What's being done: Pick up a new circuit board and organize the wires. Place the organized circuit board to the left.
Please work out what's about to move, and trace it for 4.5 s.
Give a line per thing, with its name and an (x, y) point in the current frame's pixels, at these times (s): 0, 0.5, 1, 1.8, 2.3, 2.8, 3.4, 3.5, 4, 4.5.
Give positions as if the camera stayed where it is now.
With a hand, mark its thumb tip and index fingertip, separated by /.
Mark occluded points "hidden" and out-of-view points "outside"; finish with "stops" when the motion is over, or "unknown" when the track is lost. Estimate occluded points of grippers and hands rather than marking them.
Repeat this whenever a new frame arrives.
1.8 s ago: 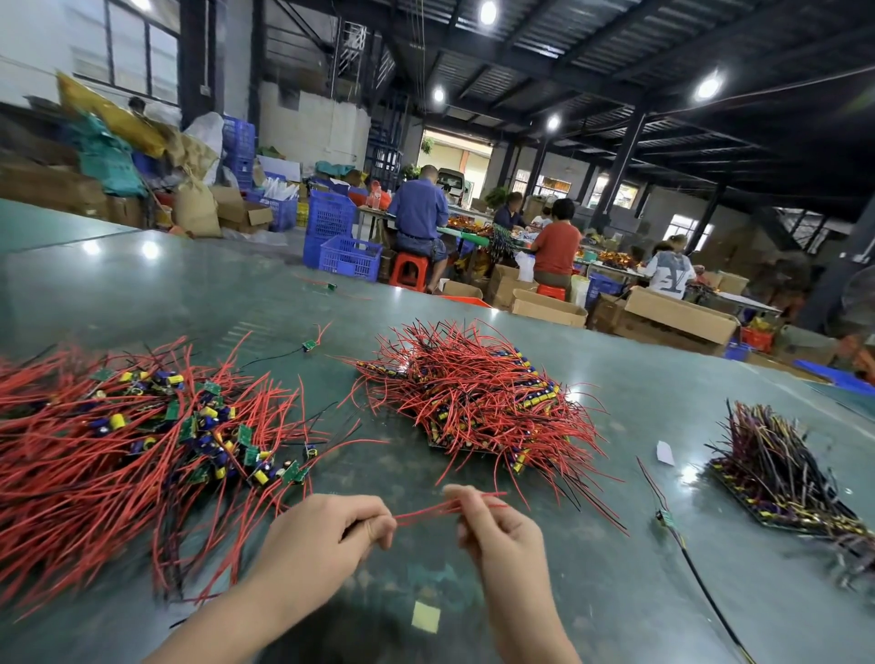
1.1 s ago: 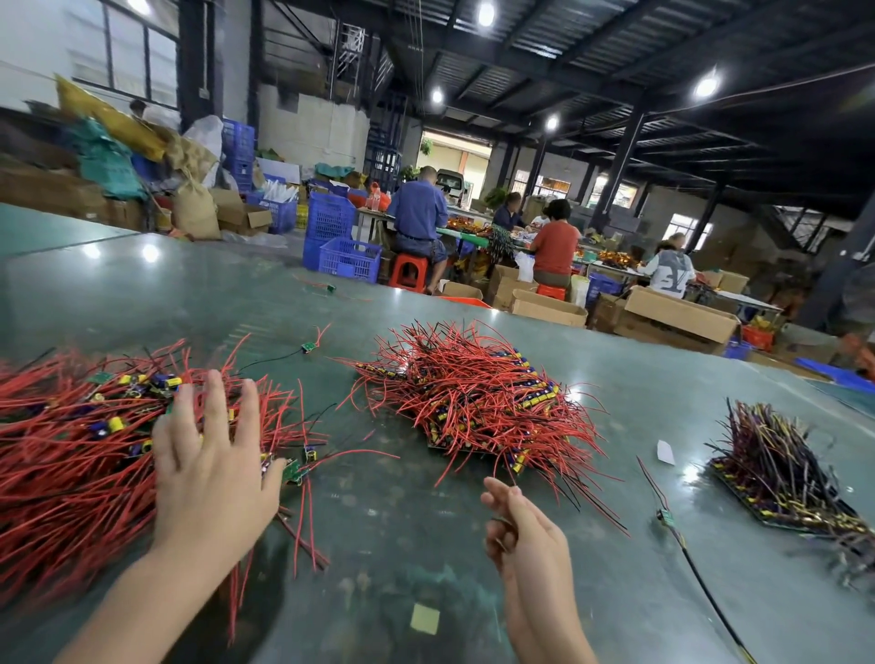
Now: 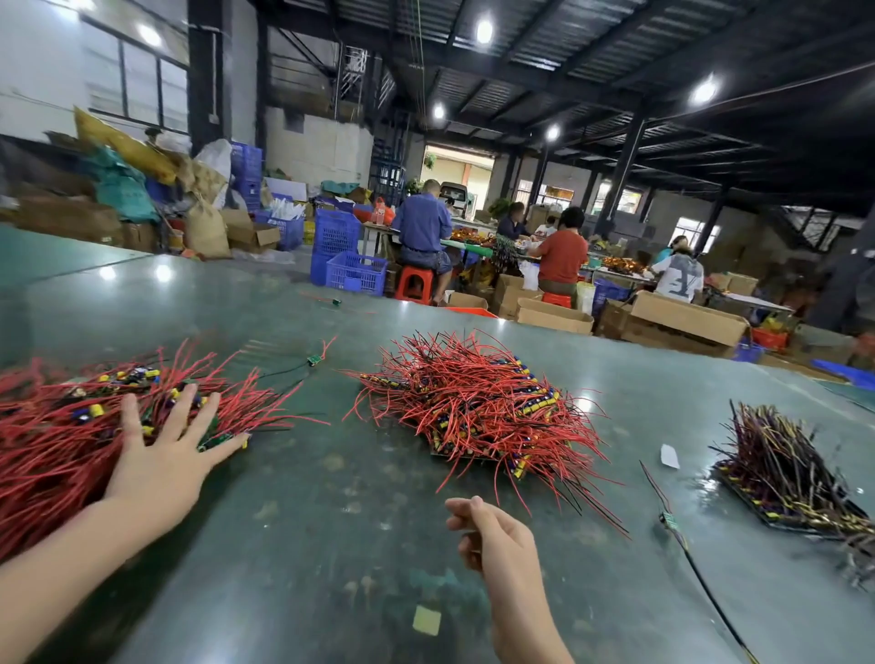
pile of small red-wired circuit boards: (89, 438) (119, 449) stops
green circuit board panel with red wires: hidden hidden hidden (465, 386) (473, 384) (531, 348) (481, 370) (470, 384) (421, 452) (403, 455)
left hand: (198, 459)/(260, 418) (368, 500)/(380, 486) (380, 507)/(393, 500) (384, 511)/(398, 507) (382, 512)/(396, 508) (377, 512)/(394, 509) (335, 435)/(402, 476) (347, 456)/(422, 508) (378, 465)/(439, 499) (374, 481)/(404, 472)
right hand: (469, 500)/(441, 506) (448, 525)/(426, 523) (508, 401)/(519, 403) (467, 379)/(472, 351) (481, 344)/(469, 346) (567, 255)/(552, 249) (519, 216)/(523, 217) (504, 221)/(506, 221) (430, 258)/(435, 264) (455, 274)/(453, 274)

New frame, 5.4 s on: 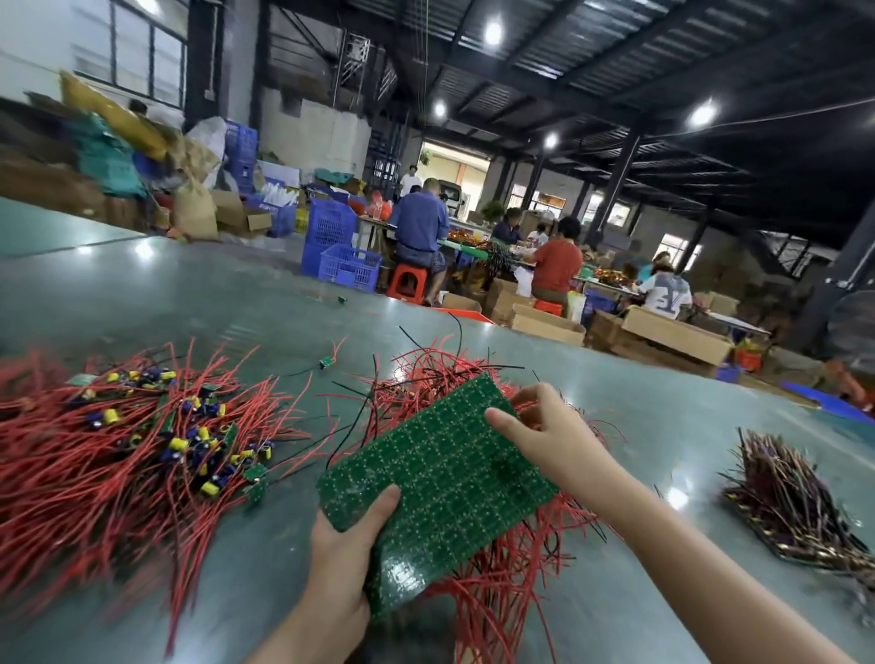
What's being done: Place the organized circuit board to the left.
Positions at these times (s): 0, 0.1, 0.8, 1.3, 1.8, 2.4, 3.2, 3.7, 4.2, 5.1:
green circuit board panel with red wires: (437, 486) (435, 487) (439, 490) (424, 492) (410, 493) (407, 487) (382, 500) (381, 496) (381, 493) (434, 457)
green half panel with red wires: hidden hidden hidden hidden hidden hidden (591, 363) (515, 405) (522, 393) (522, 393)
left hand: (400, 494)/(372, 474) (397, 495)/(372, 472) (411, 498)/(372, 470) (405, 502)/(364, 477) (399, 498)/(350, 475) (400, 498)/(354, 477) (387, 482)/(352, 471) (383, 470)/(347, 463) (370, 465)/(359, 463) (385, 465)/(421, 464)
right hand: (484, 409)/(506, 399) (481, 409)/(502, 397) (458, 456)/(489, 419) (447, 449)/(496, 429) (434, 442)/(488, 422) (431, 445)/(479, 418) (565, 349)/(598, 343) (524, 371)/(527, 392) (514, 338)/(514, 329) (434, 341)/(462, 395)

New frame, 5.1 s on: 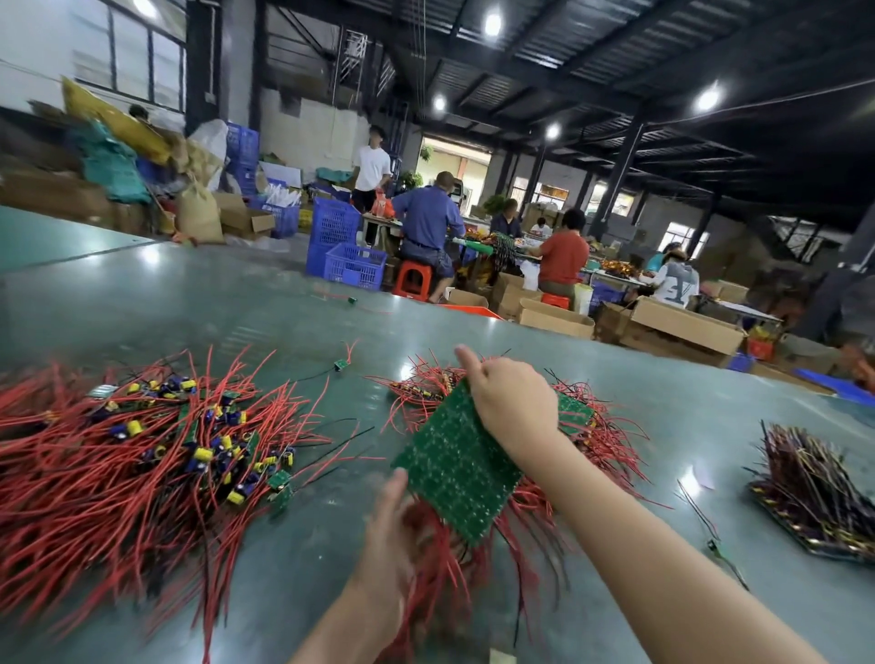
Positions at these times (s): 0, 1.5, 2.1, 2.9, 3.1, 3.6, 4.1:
green circuit board panel with red wires: (461, 463) (428, 522) (429, 520) (463, 501) (463, 501) (483, 519) (495, 528)
green quarter panel with red wires: hidden (515, 451) (559, 440) (571, 437) stops
left hand: (413, 472)/(446, 469) (455, 511)/(444, 509) (408, 471)/(419, 488) (446, 487)/(471, 491) (467, 513)/(468, 497) (468, 519)/(468, 500) (462, 522)/(472, 515)
right hand: (456, 344)/(486, 398) (474, 413)/(513, 418) (556, 402)/(574, 409) (478, 526)/(479, 509) (477, 525)/(484, 507) (494, 513)/(495, 502) (486, 530)/(514, 517)

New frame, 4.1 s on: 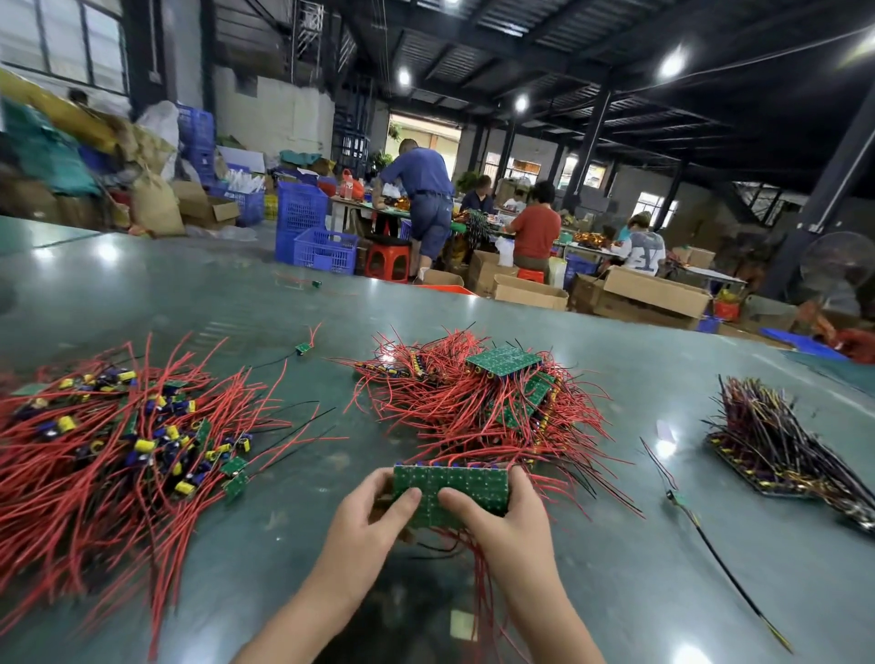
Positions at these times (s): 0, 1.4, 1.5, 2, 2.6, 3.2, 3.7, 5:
green circuit board panel with red wires: (448, 493) (436, 491) (395, 484) (363, 465) (419, 480) (420, 487) (417, 485) hidden
small green panel section with red wires: hidden hidden (466, 488) (524, 466) (555, 513) stops
left hand: (417, 490)/(426, 482) (423, 496)/(426, 483) (416, 491)/(413, 481) (378, 474)/(358, 454) (424, 500)/(422, 465) (414, 504)/(414, 477) (412, 498)/(412, 472) (402, 512)/(385, 431)
right hand: (440, 495)/(467, 481) (425, 491)/(456, 492) (444, 485)/(471, 475) (519, 480)/(557, 467) (430, 496)/(430, 452) (435, 493)/(443, 477) (435, 487)/(440, 473) (426, 485)/(416, 498)

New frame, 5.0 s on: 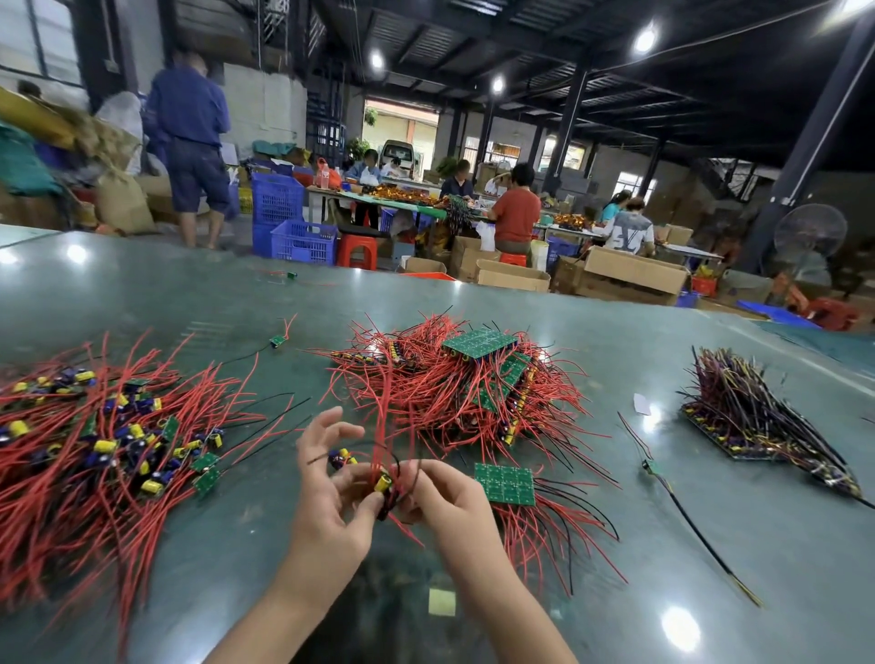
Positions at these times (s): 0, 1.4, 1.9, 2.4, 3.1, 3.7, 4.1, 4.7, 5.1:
small circuit board with red wires: (383, 485) (387, 484) (430, 557) stops
small circuit board with red and black wires: (388, 500) (403, 499) (437, 464) (406, 486) (414, 495) (394, 505) (418, 510) (376, 490) (383, 473)
left hand: (374, 495)/(350, 416) (396, 482)/(395, 478) (335, 485)/(366, 448) (408, 513)/(423, 493) (407, 512)/(425, 510) (398, 490)/(405, 530) (429, 507)/(418, 530) (392, 491)/(375, 513) (385, 474)/(392, 491)
right hand: (396, 467)/(385, 480) (401, 490)/(389, 483) (444, 450)/(431, 439) (405, 473)/(400, 452) (432, 463)/(435, 460) (494, 437)/(486, 435) (501, 434)/(505, 442) (499, 436)/(486, 447) (524, 418)/(507, 411)

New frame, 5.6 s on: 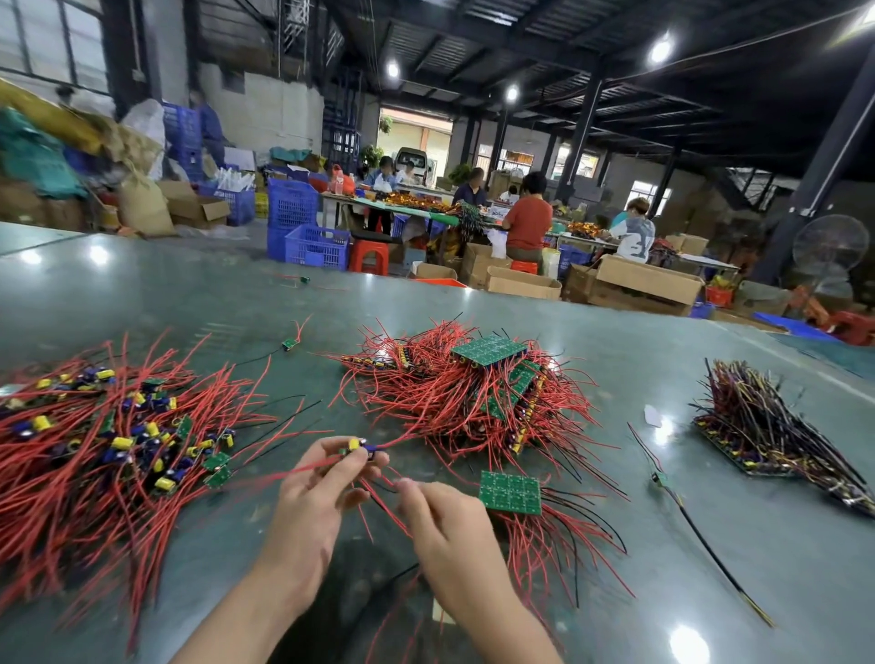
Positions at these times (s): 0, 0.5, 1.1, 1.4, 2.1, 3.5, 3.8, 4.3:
small circuit board with red and black wires: (360, 448) hidden hidden hidden (371, 500) (372, 497) (361, 493) (305, 480)

